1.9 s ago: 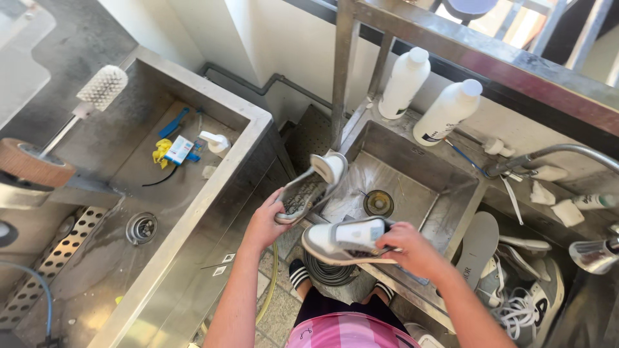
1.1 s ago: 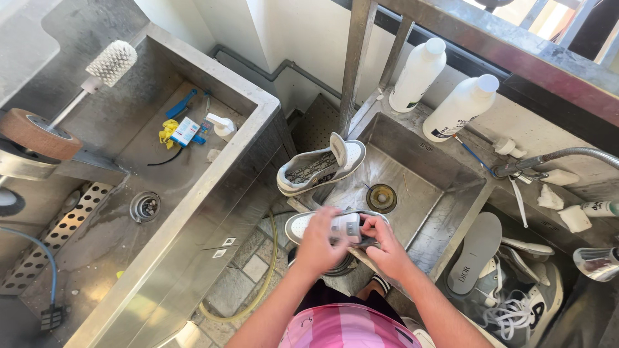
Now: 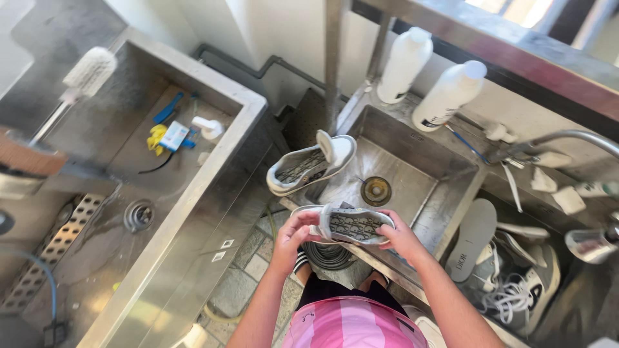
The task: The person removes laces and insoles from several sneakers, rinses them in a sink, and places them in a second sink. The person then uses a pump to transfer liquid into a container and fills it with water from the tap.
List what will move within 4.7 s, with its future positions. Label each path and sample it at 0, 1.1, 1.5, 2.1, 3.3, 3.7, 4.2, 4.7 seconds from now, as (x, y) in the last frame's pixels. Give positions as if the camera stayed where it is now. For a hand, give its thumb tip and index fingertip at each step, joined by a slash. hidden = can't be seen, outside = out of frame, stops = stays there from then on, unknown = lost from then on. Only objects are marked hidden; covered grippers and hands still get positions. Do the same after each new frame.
grey and white sneaker with brown sole: (311, 165) (348, 177) (392, 182) (372, 183) (475, 237) (513, 248) (509, 246) (523, 267)
grey and white sneaker with brown sole: (343, 225) (403, 209) (410, 213) (410, 213) (506, 306) (551, 316) (507, 296) (505, 298)
left hand: (310, 228)/(314, 214) (331, 202)/(315, 201) (380, 205)/(362, 205) (370, 205)/(362, 205) (468, 278)/(448, 267) (516, 274)/(511, 288) (489, 244)/(483, 251) (489, 258)/(498, 228)
right hand: (382, 228)/(378, 214) (415, 225)/(415, 223) (450, 246)/(479, 234) (438, 253)/(441, 232) (462, 308)/(515, 294) (530, 335)/(616, 333) (493, 300)/(523, 268) (510, 288)/(515, 294)

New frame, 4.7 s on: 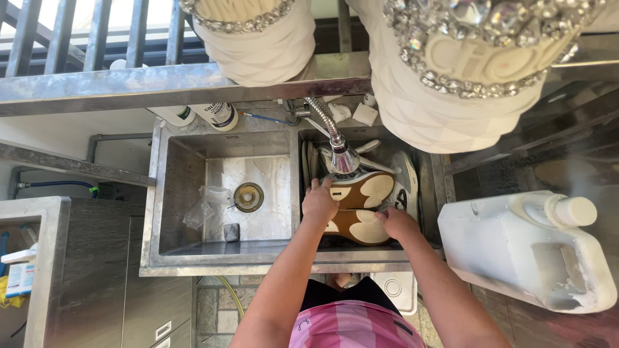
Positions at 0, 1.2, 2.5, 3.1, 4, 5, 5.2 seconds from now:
grey and white sneaker with brown sole: (359, 190) (318, 160) (344, 170) (335, 185) (340, 180) stops
grey sneaker with black logo: (404, 191) (404, 191) (405, 206) (406, 197) (374, 192) (386, 175) (388, 172)
grey sneaker with black logo: hidden (353, 178) (382, 155) (382, 155) (382, 155) hidden hidden
left hand: (336, 200)/(329, 171) (344, 187)/(299, 166) (344, 185)/(344, 161) (353, 236)/(348, 204) (338, 224)/(336, 174) (348, 212)/(344, 215) (309, 200)/(312, 204)
right hand: (371, 211)/(384, 210) (351, 202)/(373, 164) (417, 185)/(427, 198) (440, 175)/(434, 181) (362, 217)/(392, 183) (387, 195)/(422, 172) (391, 182)/(401, 175)

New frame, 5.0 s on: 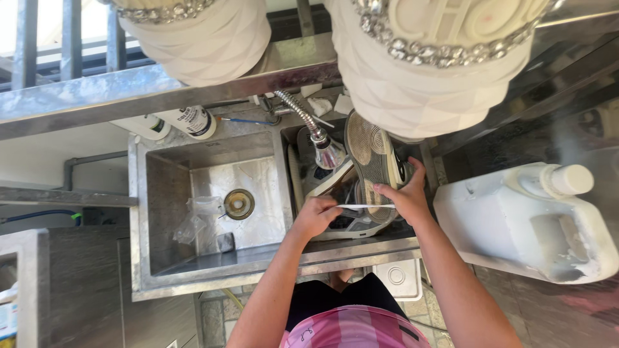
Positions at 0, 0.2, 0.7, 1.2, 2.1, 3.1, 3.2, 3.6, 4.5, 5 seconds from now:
grey sneaker with black logo: (374, 164) (376, 161) (374, 191) (332, 204) (344, 229) (296, 228) (292, 225) (282, 238) (179, 287) (175, 285)
left hand: (340, 206)/(336, 210) (298, 200)/(302, 203) (355, 221)/(333, 186) (320, 230)/(309, 190) (331, 212)/(311, 202) (295, 229)/(277, 232) (296, 233)/(274, 237) (274, 269)/(270, 263) (180, 326)/(168, 326) (105, 326)/(98, 306)
right hand: (377, 185)/(410, 156) (380, 170)/(390, 162) (371, 215)/(364, 200) (364, 200)/(370, 186) (374, 177)/(365, 176) (325, 211)/(316, 192) (315, 212)/(308, 191) (294, 249)/(290, 227) (180, 291)/(162, 263) (200, 267)/(208, 251)

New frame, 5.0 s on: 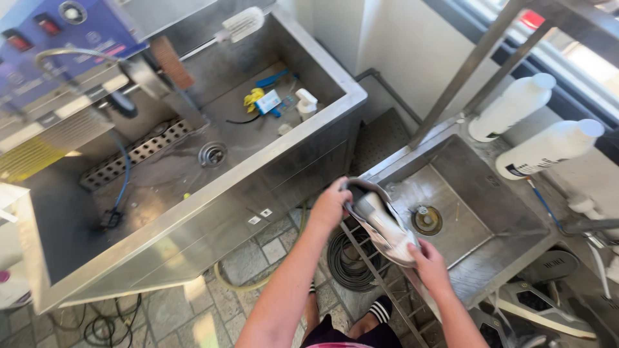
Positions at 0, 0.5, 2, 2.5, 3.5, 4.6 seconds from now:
grey sneaker with black logo: (380, 222) (377, 198) (384, 210) (525, 337) (547, 347) hidden
left hand: (351, 195)/(352, 178) (353, 186)/(362, 172) (279, 285)/(281, 271) (519, 319)/(492, 293) (508, 332)/(500, 310) (261, 262)/(263, 257)
right hand: (408, 238)/(412, 232) (391, 233)/(405, 221) (396, 217)/(399, 209) (557, 337)/(544, 331) (514, 346)/(550, 329) (417, 262)/(435, 245)

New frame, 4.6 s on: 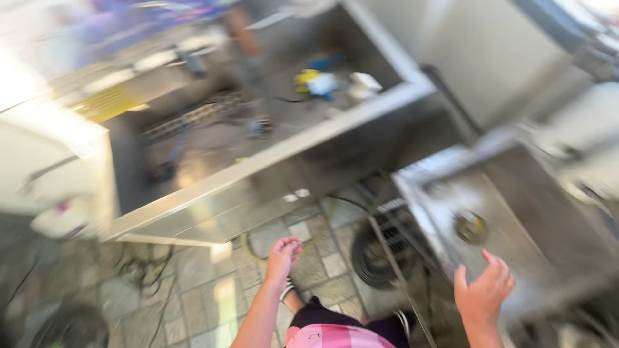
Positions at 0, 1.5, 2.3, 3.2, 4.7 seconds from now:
blue spray gun: hidden outside (103, 168) (139, 160) (118, 149)
white plastic spray gun container: hidden outside (98, 192) (129, 192) (121, 218)
left hand: (296, 239)/(298, 235) (67, 241)/(74, 236) (54, 199)/(92, 174) (89, 193)/(119, 175) (87, 223)/(125, 203)
right hand: (460, 267)/(484, 254) outside (132, 196)/(133, 188) (164, 192)/(165, 188) (149, 184)/(151, 174)

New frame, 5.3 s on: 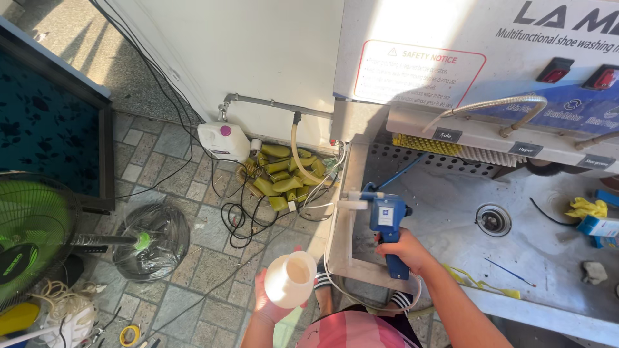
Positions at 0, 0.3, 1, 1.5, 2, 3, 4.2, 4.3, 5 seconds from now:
blue spray gun: (389, 220) (378, 230) (360, 232) (359, 232) (365, 235) hidden hidden hidden hidden
white plastic spray gun container: (289, 280) (290, 265) (292, 264) (295, 257) (392, 285) outside outside outside outside
left hand: (261, 264)/(299, 251) (263, 248)/(299, 232) (261, 249)/(300, 230) (266, 242)/(306, 224) (355, 261)/(399, 253) outside outside outside outside
right hand: (378, 248)/(376, 239) (370, 258)/(367, 249) (361, 263)/(361, 241) (360, 265)/(373, 234) (426, 312)/(438, 268) outside outside outside outside

